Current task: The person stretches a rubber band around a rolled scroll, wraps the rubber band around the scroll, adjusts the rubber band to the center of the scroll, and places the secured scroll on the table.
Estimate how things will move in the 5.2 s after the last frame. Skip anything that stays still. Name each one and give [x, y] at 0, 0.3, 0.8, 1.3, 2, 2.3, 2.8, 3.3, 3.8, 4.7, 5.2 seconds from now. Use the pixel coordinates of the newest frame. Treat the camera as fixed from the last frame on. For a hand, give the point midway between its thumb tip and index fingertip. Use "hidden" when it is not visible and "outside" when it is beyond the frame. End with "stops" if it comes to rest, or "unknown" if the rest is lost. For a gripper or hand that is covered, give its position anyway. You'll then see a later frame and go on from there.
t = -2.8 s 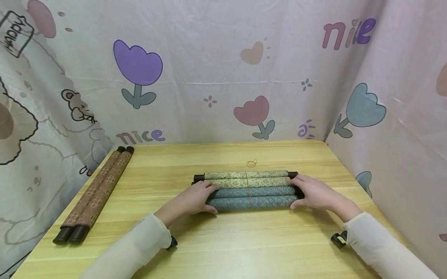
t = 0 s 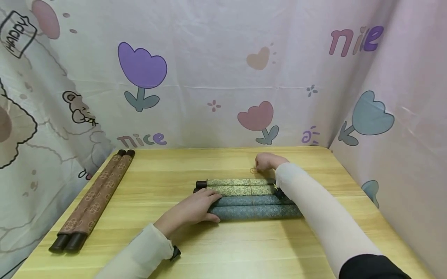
yellow rubber band: [254, 170] [255, 169] [255, 170] [251, 166] [240, 171] [235, 174] [232, 178] [229, 182] [229, 184] [233, 181] [237, 176]
left hand: [217, 209] [216, 210] [216, 205] [217, 191] [223, 174] [224, 173] [226, 179] [225, 183] [224, 190] [221, 196] [218, 194]
right hand: [255, 170] [255, 168] [253, 169] [249, 165] [238, 169] [234, 172] [228, 178] [224, 183] [226, 185] [235, 175] [245, 167]

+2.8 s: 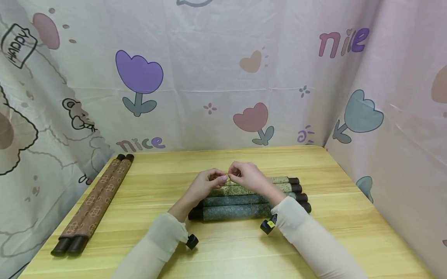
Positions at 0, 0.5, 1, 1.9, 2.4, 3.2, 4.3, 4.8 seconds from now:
left hand: [223, 178] [221, 183] [221, 189] [218, 195] [215, 193] [215, 183] stops
right hand: [224, 177] [221, 182] [222, 184] [231, 174] [240, 166] [236, 170] [240, 166] [243, 164]

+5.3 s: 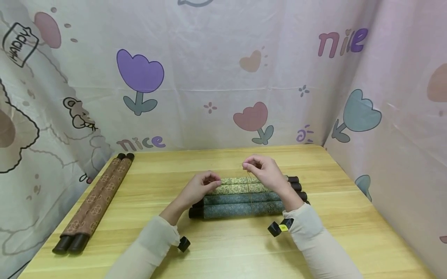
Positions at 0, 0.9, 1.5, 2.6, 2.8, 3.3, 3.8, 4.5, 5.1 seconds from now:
brown patterned rolled scroll: [99, 198] [99, 198] [99, 198] [100, 195] [100, 195] [107, 193] [121, 185] [145, 179] [160, 181]
yellow rubber band: [234, 172] [241, 173] [243, 173] [243, 179] [246, 179] [247, 179] [250, 180] [248, 178] [247, 177]
left hand: [216, 184] [171, 178] [134, 177] [103, 183] [102, 184] [107, 188] [125, 179] [156, 174] [169, 177]
right hand: [239, 166] [240, 168] [239, 169] [243, 175] stops

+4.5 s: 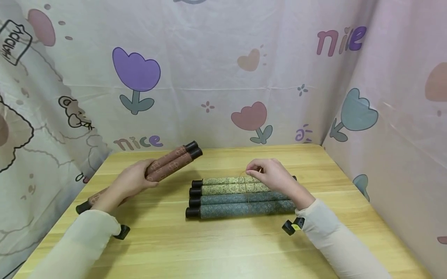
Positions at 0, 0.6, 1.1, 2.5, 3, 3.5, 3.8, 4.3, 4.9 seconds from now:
brown patterned rolled scroll: [140, 179] [155, 181] [168, 183] [181, 192] [188, 195] [191, 198] [193, 203] [195, 204] [189, 202]
yellow rubber band: [245, 178] [244, 177] [240, 177] [242, 175] [243, 184] [247, 186] [250, 195] [252, 195] [248, 186]
left hand: [152, 173] [166, 176] [175, 180] [187, 191] [194, 197] [195, 200] [197, 205] [198, 206] [201, 205]
right hand: [242, 174] [241, 173] [238, 173] [236, 164] [230, 170] [238, 166] [245, 175] [246, 168] [233, 151]

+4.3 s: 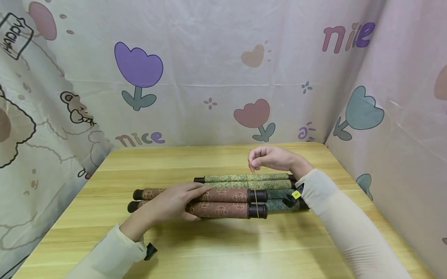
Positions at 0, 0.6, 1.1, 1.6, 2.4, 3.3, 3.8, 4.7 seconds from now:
brown patterned rolled scroll: [198, 202] [192, 200] [187, 189] [183, 183] [186, 178] [184, 173] [185, 171] [189, 174]
yellow rubber band: [255, 194] [251, 185] [248, 170] [247, 166] [245, 157] [240, 146] [240, 145] [243, 150]
left hand: [201, 205] [203, 203] [197, 190] [193, 181] [189, 179] [187, 171] [188, 169] [192, 173]
right hand: [249, 167] [236, 149] [240, 147] [243, 150] [246, 151] [247, 155] [246, 158] [244, 163]

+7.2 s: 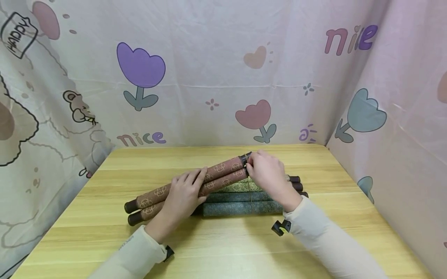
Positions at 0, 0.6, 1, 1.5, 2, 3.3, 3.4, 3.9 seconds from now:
brown patterned rolled scroll: [192, 188] [194, 186] [196, 184] [194, 172] [198, 173] [199, 184] [199, 185] [201, 190]
yellow rubber band: [245, 162] [244, 164] [240, 157] [236, 147] [235, 153] [236, 170] [237, 171] [239, 182]
left hand: [202, 184] [207, 185] [207, 177] [199, 170] [202, 172] [206, 182] [207, 183] [210, 189]
right hand: [245, 166] [240, 157] [231, 162] [234, 163] [233, 168] [250, 166] [249, 168] [244, 183]

